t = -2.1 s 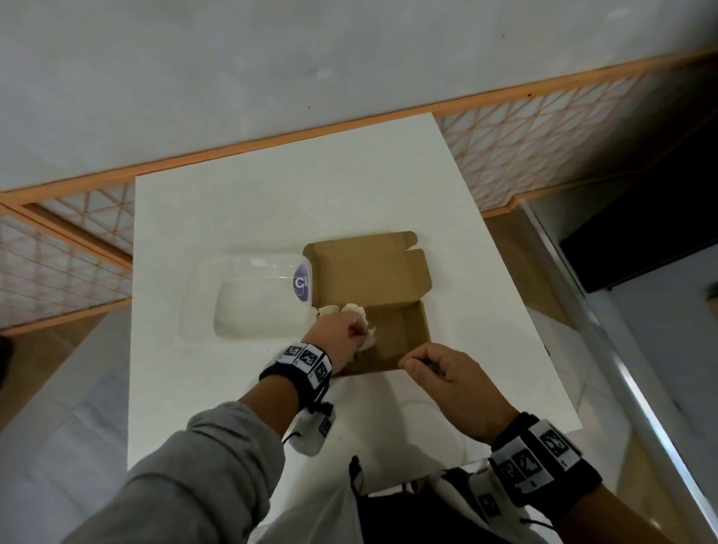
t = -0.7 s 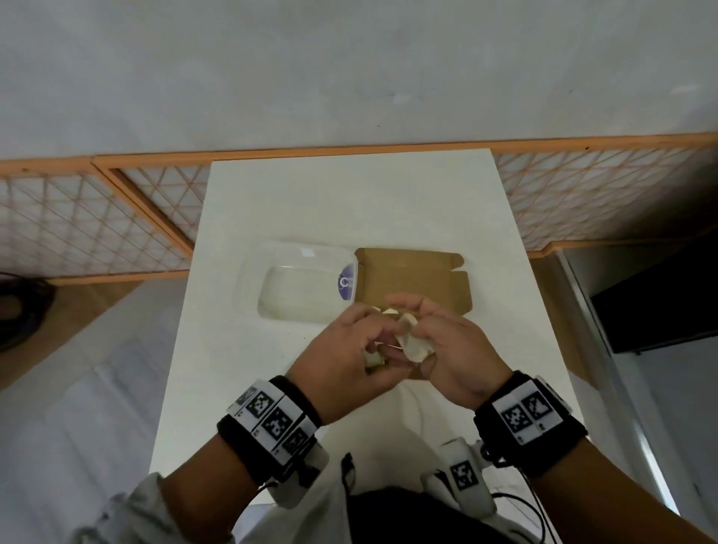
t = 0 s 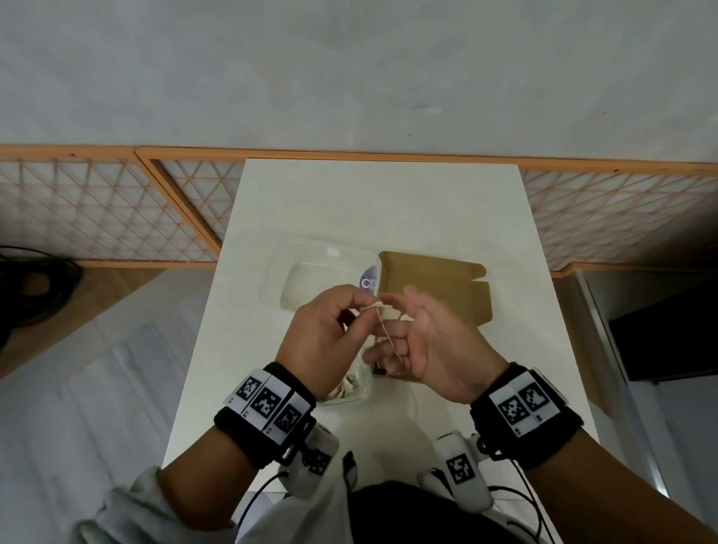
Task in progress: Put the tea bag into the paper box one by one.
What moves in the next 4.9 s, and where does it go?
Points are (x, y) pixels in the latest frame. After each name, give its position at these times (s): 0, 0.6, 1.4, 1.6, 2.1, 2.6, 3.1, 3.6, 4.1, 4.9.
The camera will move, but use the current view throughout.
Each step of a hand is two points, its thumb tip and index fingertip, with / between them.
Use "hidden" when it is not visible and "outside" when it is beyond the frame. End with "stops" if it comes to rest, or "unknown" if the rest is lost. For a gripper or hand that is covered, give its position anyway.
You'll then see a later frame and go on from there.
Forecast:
white tea bag: (384, 321) (357, 329) (307, 341) (302, 344) (300, 344) (325, 334) (343, 342) (354, 350) (351, 328) (392, 352)
white tea bag: hidden hidden hidden hidden (342, 344) (367, 322) (363, 332) (361, 341) (365, 320) (399, 350)
left hand: (372, 309)/(377, 310) (359, 335)/(361, 332) (305, 335)/(298, 336) (299, 337)/(291, 339) (298, 338)/(295, 341) (321, 322)/(314, 325) (350, 336)/(340, 299) (358, 341)/(350, 343) (349, 311)/(339, 339) (394, 336)/(394, 342)
right hand: (397, 290)/(367, 303) (365, 286)/(364, 298) (334, 375)/(348, 367) (334, 366)/(346, 364) (350, 330)/(354, 340) (370, 302)/(372, 310) (359, 309)/(358, 320) (344, 314)/(337, 313) (356, 335)/(350, 322) (404, 365)/(406, 340)

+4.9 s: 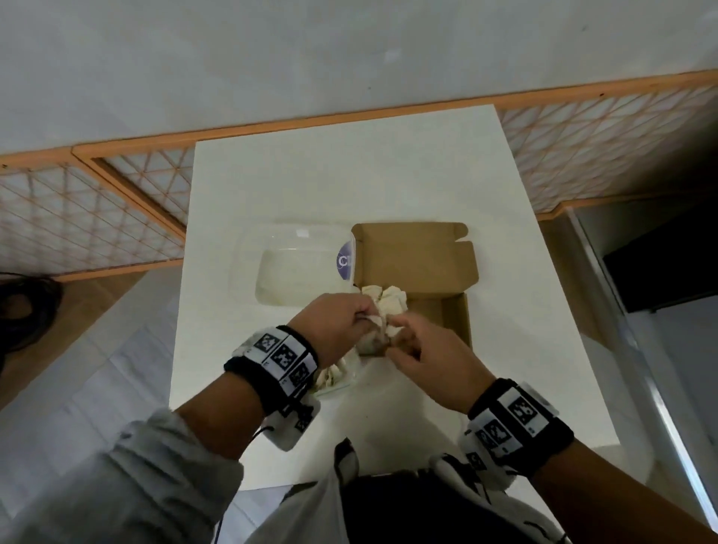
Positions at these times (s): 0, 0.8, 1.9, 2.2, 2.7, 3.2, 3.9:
white tea bag: (374, 335) (409, 333) (389, 325) (385, 324) (370, 329) stops
left hand: (372, 319)/(374, 325) (405, 333)/(404, 334) (395, 311)/(386, 298) (386, 320)/(376, 316) (328, 365)/(306, 362) (326, 357)/(317, 363) (290, 360)/(290, 345)
right hand: (386, 349)/(386, 321) (421, 358)/(420, 355) (396, 343)/(390, 329) (397, 340)/(390, 328) (377, 363)/(375, 367) (348, 387)/(348, 387) (301, 350)/(285, 328)

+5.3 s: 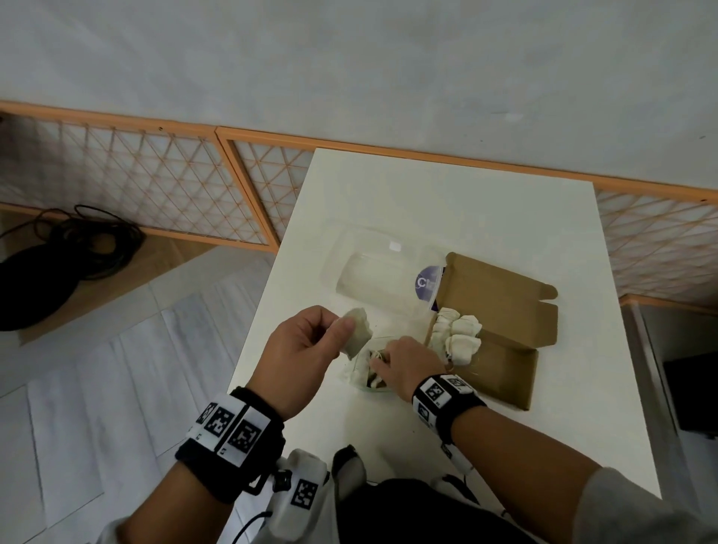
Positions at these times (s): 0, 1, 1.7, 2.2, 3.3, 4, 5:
white tea bag: (357, 331) (398, 363) (442, 371) (465, 377) (401, 328) (377, 350) (470, 311)
left hand: (350, 318)/(343, 341) (389, 358)/(378, 366) (440, 375)/(433, 369) (462, 371)/(450, 370) (400, 318)/(399, 308) (371, 341)/(379, 343) (465, 299)/(467, 285)
right hand: (374, 353)/(391, 360) (438, 311)/(430, 323) (462, 286)/(450, 307) (499, 243)/(487, 262) (409, 294)/(409, 312) (404, 360)/(400, 341) (489, 304)/(483, 288)

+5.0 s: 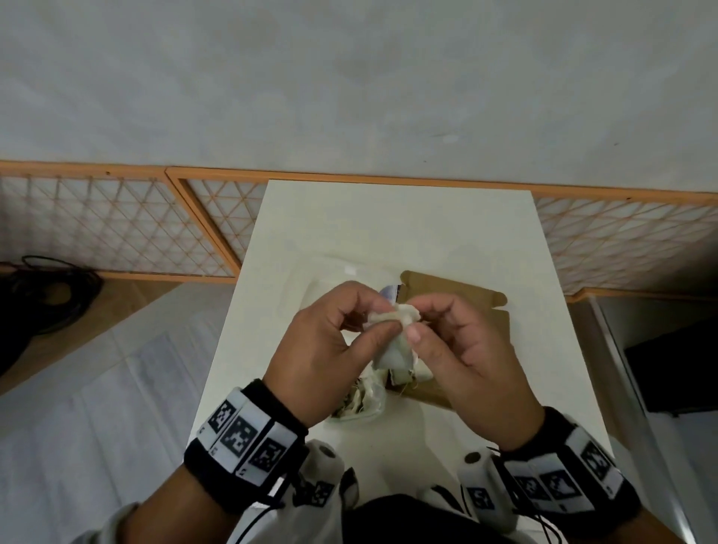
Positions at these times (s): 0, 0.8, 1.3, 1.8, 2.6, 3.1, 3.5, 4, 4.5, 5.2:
white tea bag: (394, 339) (431, 382) (410, 375) (400, 380) (408, 372) stops
white tea bag: hidden hidden hidden hidden hidden hidden hidden hidden (344, 379) (360, 350)
left hand: (392, 327)/(390, 314) (399, 380)/(396, 378) (384, 384)/(384, 380) (398, 383)/(388, 389) (360, 376)/(354, 380) (339, 393)/(341, 394) (334, 376)/(333, 381) (352, 382)/(347, 395) (342, 352)/(341, 368) (347, 333)/(339, 329)
right hand: (413, 329)/(408, 314) (433, 379)/(446, 392) (413, 375)/(411, 374) (399, 379)/(402, 382) (422, 358)/(433, 377) (363, 386)/(368, 395) (368, 373)/(369, 378) (370, 394)/(370, 398) (338, 394)/(337, 364) (367, 342)/(370, 357)

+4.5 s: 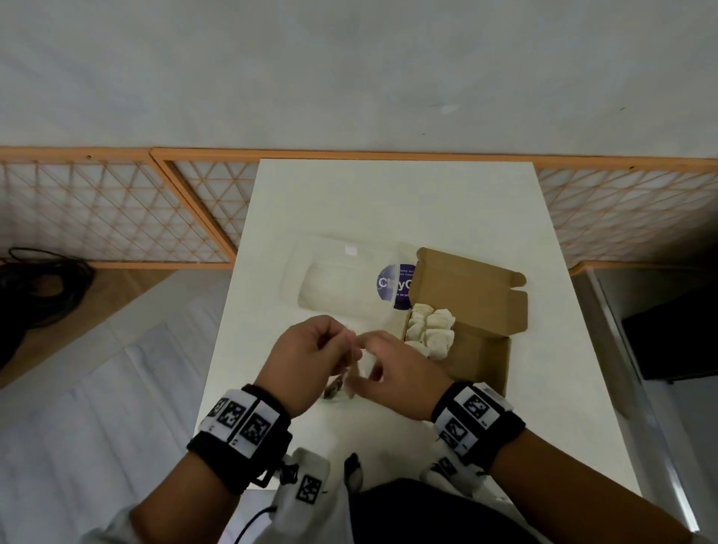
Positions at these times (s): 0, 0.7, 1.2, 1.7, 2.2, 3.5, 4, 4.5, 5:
white tea bag: (352, 361) (369, 331) (366, 327) (367, 307) (295, 308) (376, 314) (383, 315) (382, 314) (361, 311)
white tea bag: hidden hidden hidden hidden (409, 303) (402, 286) (429, 259) hidden hidden
left hand: (349, 334)/(349, 350) (356, 315)/(346, 310) (353, 313)/(357, 317) (343, 303)/(342, 306) (277, 295)/(274, 282) (370, 301)/(384, 310) (375, 310)/(364, 277) (379, 313)/(380, 304) (358, 297)/(353, 305)
right hand: (346, 376)/(343, 347) (376, 323)/(378, 338) (379, 326)/(378, 324) (385, 325)/(376, 327) (415, 318)/(405, 320) (407, 266)/(399, 261) (447, 245)/(436, 248) (400, 289)/(379, 254) (376, 288)/(374, 225)

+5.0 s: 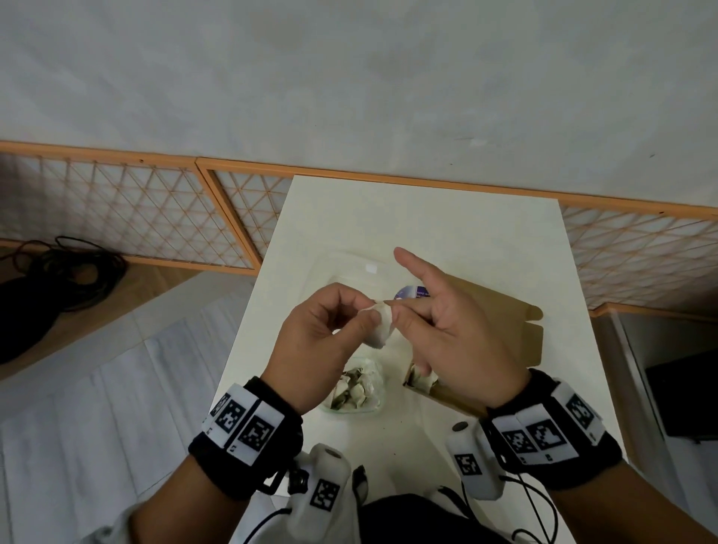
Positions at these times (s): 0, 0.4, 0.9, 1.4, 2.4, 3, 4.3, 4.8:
white tea bag: (378, 324) (337, 336) (313, 347) (304, 363) (363, 364) (376, 354) (315, 343) (333, 326)
white tea bag: hidden hidden hidden hidden hidden hidden (356, 396) (389, 327)
left hand: (377, 311)/(371, 318) (333, 320)/(335, 327) (309, 339)/(309, 325) (298, 355)/(302, 355) (380, 372)/(377, 370) (371, 343)/(370, 344) (312, 334)/(315, 335) (326, 315)/(336, 306)
right hand: (394, 304)/(397, 246) (350, 314)/(358, 260) (355, 352)/(353, 363) (345, 383)/(357, 401) (397, 347)/(409, 353) (387, 358)/(388, 321) (356, 386)/(363, 388) (400, 318)/(408, 324)

